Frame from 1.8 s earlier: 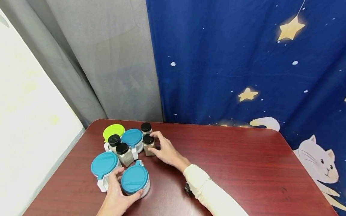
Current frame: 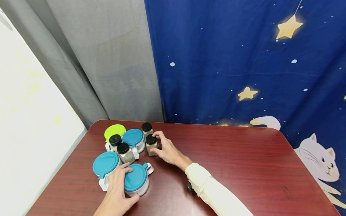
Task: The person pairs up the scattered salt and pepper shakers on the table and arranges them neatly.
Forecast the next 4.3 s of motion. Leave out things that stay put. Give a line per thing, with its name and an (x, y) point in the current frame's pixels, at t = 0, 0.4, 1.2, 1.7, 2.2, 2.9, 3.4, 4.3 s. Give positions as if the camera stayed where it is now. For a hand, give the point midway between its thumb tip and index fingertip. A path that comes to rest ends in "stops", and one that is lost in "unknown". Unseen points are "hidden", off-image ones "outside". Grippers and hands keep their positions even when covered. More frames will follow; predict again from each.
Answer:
seasoning pot with blue lid and white handle: (135, 180) (135, 179) (135, 177) (134, 173) (136, 173) stops
left hand: (133, 183) (134, 178) (137, 179) (134, 178) (141, 180) (134, 173) stops

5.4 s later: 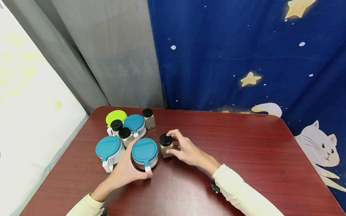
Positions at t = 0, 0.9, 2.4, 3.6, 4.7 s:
seasoning pot with blue lid and white handle: (145, 153) (160, 154) (191, 150) (211, 140) (223, 132)
glass spice shaker with black cap: (167, 146) (191, 154) (219, 148) (233, 142) (243, 132)
left hand: (142, 155) (158, 155) (189, 152) (209, 142) (221, 134)
right hand: (163, 145) (189, 153) (219, 147) (234, 140) (243, 129)

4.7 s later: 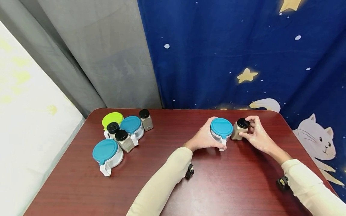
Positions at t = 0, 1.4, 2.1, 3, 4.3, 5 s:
left hand: (219, 132) (223, 127) (223, 128) (210, 128) (201, 134) (193, 140)
right hand: (241, 127) (241, 123) (242, 123) (254, 127) (241, 145) (231, 151)

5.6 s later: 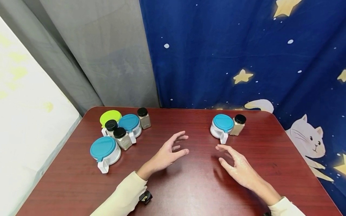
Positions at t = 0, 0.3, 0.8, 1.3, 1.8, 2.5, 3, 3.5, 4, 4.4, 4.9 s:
left hand: (184, 142) (181, 146) (174, 150) (164, 163) (144, 163) (115, 160) (88, 154) (84, 152) (91, 156) (94, 155) (99, 155)
right hand: (215, 153) (209, 156) (199, 158) (187, 156) (168, 156) (149, 153) (140, 152) (132, 150) (126, 149) (122, 141) (121, 139)

